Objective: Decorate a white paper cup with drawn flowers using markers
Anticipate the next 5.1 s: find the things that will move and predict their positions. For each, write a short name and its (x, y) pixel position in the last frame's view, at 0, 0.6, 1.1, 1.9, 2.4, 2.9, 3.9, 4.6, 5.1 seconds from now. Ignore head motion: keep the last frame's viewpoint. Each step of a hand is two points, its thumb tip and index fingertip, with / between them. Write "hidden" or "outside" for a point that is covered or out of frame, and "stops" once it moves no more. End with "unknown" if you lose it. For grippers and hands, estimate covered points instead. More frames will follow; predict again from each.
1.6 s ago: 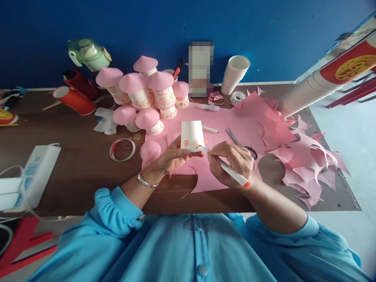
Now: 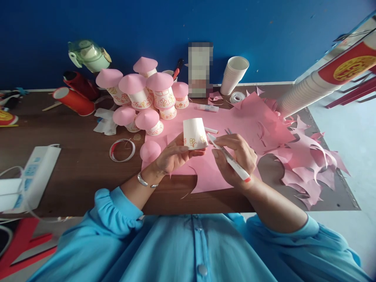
white marker with red end: (230, 161) (227, 171) (227, 175) (224, 171) (224, 176) (221, 175) (230, 161) (229, 169) (230, 167)
left hand: (191, 147)/(198, 131) (194, 153)/(201, 141) (192, 151)/(198, 131) (195, 155)/(200, 133) (196, 156)/(200, 133) (199, 158)/(203, 135) (193, 148)/(201, 136) (192, 153)/(197, 133) (188, 148)/(197, 132)
right hand: (215, 149)/(214, 145) (211, 159)/(206, 160) (210, 160)/(206, 164) (209, 156)/(205, 160) (208, 161)/(205, 165) (206, 160)/(202, 162) (214, 150)/(213, 146) (214, 157)/(211, 155) (214, 156)/(211, 152)

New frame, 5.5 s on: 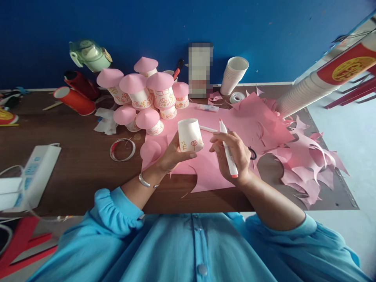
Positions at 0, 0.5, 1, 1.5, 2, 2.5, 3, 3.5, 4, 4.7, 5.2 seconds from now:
white paper cup with drawn flowers: (190, 135) (189, 132) (191, 131) (193, 134) (191, 133) (188, 131) (189, 133) (191, 133) (198, 139) (187, 140) (187, 138)
white marker with red end: (229, 150) (218, 130) (217, 125) (220, 123) (221, 125) (218, 125) (217, 126) (213, 127) (214, 120) (212, 126) (212, 127)
left hand: (197, 155)/(194, 132) (197, 151)/(192, 128) (201, 152)/(186, 128) (201, 157)/(191, 131) (201, 155)/(190, 133) (199, 152)/(189, 130) (195, 154)/(195, 134) (203, 154)/(189, 132) (205, 159)/(193, 129) (192, 142)/(189, 128) (187, 138)/(186, 125)
right hand: (215, 146)/(212, 136) (218, 137)/(212, 116) (207, 139)/(211, 112) (212, 134)/(214, 111) (209, 133)/(213, 114) (207, 137)/(212, 113) (202, 141)/(215, 110) (201, 141)/(207, 117) (204, 140)/(205, 119) (202, 140)/(205, 117) (200, 141)/(204, 117)

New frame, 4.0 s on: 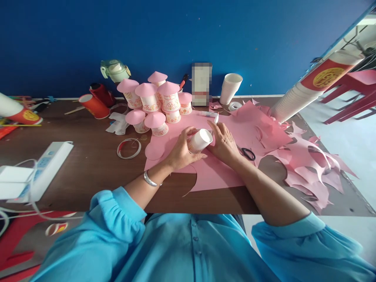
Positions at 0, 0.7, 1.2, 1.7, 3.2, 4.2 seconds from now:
white paper cup with drawn flowers: (200, 140) (190, 141) (190, 138) (189, 137) (193, 147) (193, 147)
white marker with red end: (215, 123) (214, 128) (213, 129) (211, 128) (210, 131) (197, 124)
left hand: (207, 157)/(196, 129) (194, 139)/(192, 128) (190, 133)/(189, 125) (187, 129)/(184, 126) (187, 130)/(183, 127) (191, 131)/(188, 128)
right hand: (206, 142)/(207, 122) (204, 142)/(207, 120) (202, 142)/(206, 119) (199, 142)/(200, 128) (208, 132)/(208, 134) (188, 130)/(196, 134)

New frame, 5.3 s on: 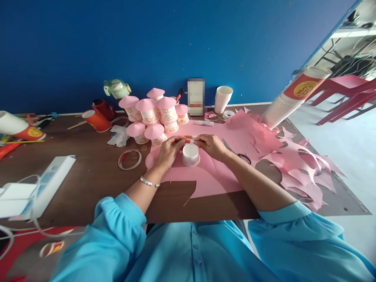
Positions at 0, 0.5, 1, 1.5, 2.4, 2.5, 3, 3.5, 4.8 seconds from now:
white paper cup with drawn flowers: (190, 154) (190, 154) (190, 154) (190, 154) (192, 156) (191, 154) (185, 148) (188, 150) (189, 152)
white marker with orange end: (193, 140) (195, 133) (199, 139) (219, 118) (216, 124) (216, 124) (224, 140) (218, 172) (215, 172)
left hand: (188, 140)/(187, 140) (184, 140)/(183, 135) (187, 138)/(185, 139) (180, 135)/(179, 137) (197, 167)/(197, 144) (196, 162)/(194, 145) (178, 137)/(191, 134) (184, 140)/(197, 139) (186, 141)/(197, 140)
right hand: (194, 140)/(194, 143) (200, 135)/(198, 136) (197, 138)/(198, 140) (222, 117)/(226, 122) (214, 123)/(216, 123) (214, 123)/(216, 122) (223, 136)/(220, 136) (205, 166)/(204, 168) (204, 165)/(204, 170)

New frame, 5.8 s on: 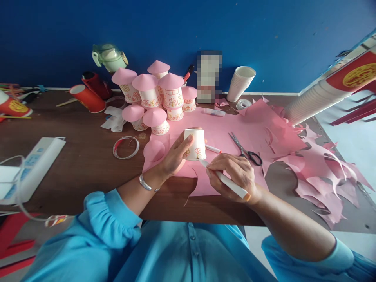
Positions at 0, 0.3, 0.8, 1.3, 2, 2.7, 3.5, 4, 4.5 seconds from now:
white marker with orange end: (226, 180) (226, 180) (231, 186) (231, 159) (231, 173) (229, 172) (229, 176) (228, 174) (232, 179)
left hand: (192, 134)/(202, 129) (195, 136)/(202, 130) (196, 136)/(204, 131) (187, 126)/(201, 129) (191, 137)/(199, 127) (192, 139)/(202, 125) (193, 139)/(200, 124) stops
right hand: (211, 167)/(209, 174) (211, 167)/(208, 173) (211, 173)/(210, 178) (217, 154)/(215, 146) (215, 166)/(211, 166) (213, 163)/(211, 163) (214, 166)/(209, 166) (212, 164)/(208, 166) (215, 168)/(210, 171)

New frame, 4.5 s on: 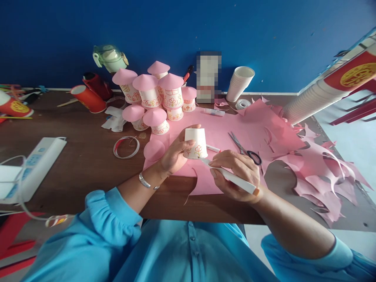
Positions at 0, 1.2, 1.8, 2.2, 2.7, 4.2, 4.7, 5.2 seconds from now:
left hand: (195, 140)/(200, 123) (189, 130)/(196, 132) (190, 130)/(200, 130) (189, 130)/(199, 132) (189, 130)/(200, 131) (185, 127)/(198, 128) (190, 132)/(195, 126) (186, 133)/(196, 128)

